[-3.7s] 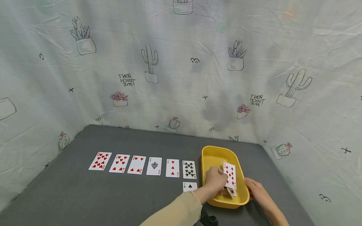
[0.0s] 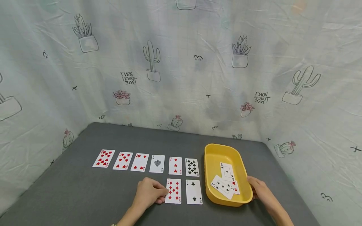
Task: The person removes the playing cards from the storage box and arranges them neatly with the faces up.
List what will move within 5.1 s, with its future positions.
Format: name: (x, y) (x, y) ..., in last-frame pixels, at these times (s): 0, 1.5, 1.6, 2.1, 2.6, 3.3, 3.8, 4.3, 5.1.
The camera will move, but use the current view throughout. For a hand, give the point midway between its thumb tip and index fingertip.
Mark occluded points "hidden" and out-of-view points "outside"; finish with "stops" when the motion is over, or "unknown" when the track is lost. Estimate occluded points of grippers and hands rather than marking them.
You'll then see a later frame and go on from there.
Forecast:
ace of clubs card: (227, 172) (227, 172) (228, 172) (231, 171) (231, 172) (234, 174) (222, 167) (163, 166) (152, 186)
left hand: (165, 194) (219, 165) (218, 166) (218, 162) (221, 165) (227, 174) (214, 167) (155, 168) (143, 185)

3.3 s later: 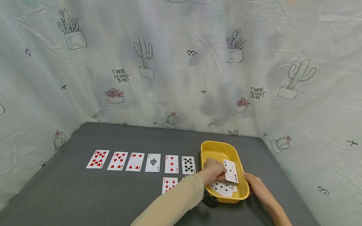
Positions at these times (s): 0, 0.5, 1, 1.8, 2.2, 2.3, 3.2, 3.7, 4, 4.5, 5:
ace of clubs card: (231, 171) (218, 166) (158, 166) (148, 186) stops
left hand: (224, 171) (210, 165) (150, 168) (139, 186) (138, 187) (138, 187) (138, 188) (153, 173) (195, 167) (221, 176) (221, 175)

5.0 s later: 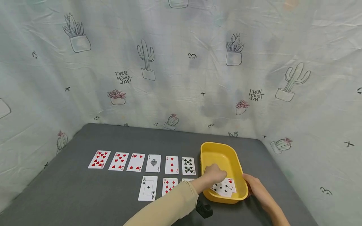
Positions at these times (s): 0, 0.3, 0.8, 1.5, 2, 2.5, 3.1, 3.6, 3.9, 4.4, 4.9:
three of spades card: (222, 188) (225, 190) (223, 189) (224, 191) (225, 193) (233, 188) (234, 186) (233, 186) (232, 185) (202, 165) (133, 173)
left hand: (221, 175) (220, 175) (219, 174) (225, 176) (226, 180) (231, 194) (235, 189) (233, 186) (234, 180) (201, 160) (130, 168)

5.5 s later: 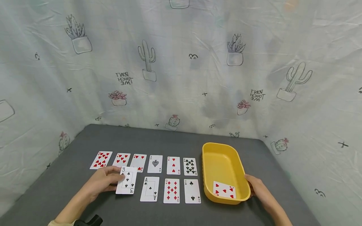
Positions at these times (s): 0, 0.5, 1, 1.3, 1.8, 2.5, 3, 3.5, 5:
three of spades card: (127, 180) (129, 188) stops
five of hearts card: (225, 191) (225, 191) (225, 191) (225, 191) (225, 191) (225, 191) (227, 191) (228, 189) (197, 164)
left hand: (121, 176) (123, 184) (122, 184) (122, 184) (132, 175) (226, 176) (222, 173) (222, 174) (189, 164)

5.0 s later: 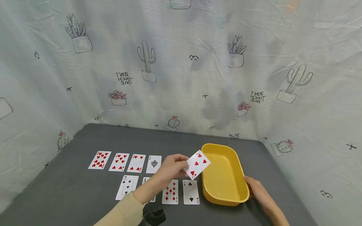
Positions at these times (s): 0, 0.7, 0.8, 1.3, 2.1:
five of hearts card: (196, 164) (117, 169) (111, 173) (107, 183) hidden
left hand: (188, 165) (107, 174) (101, 177) (96, 188) unknown

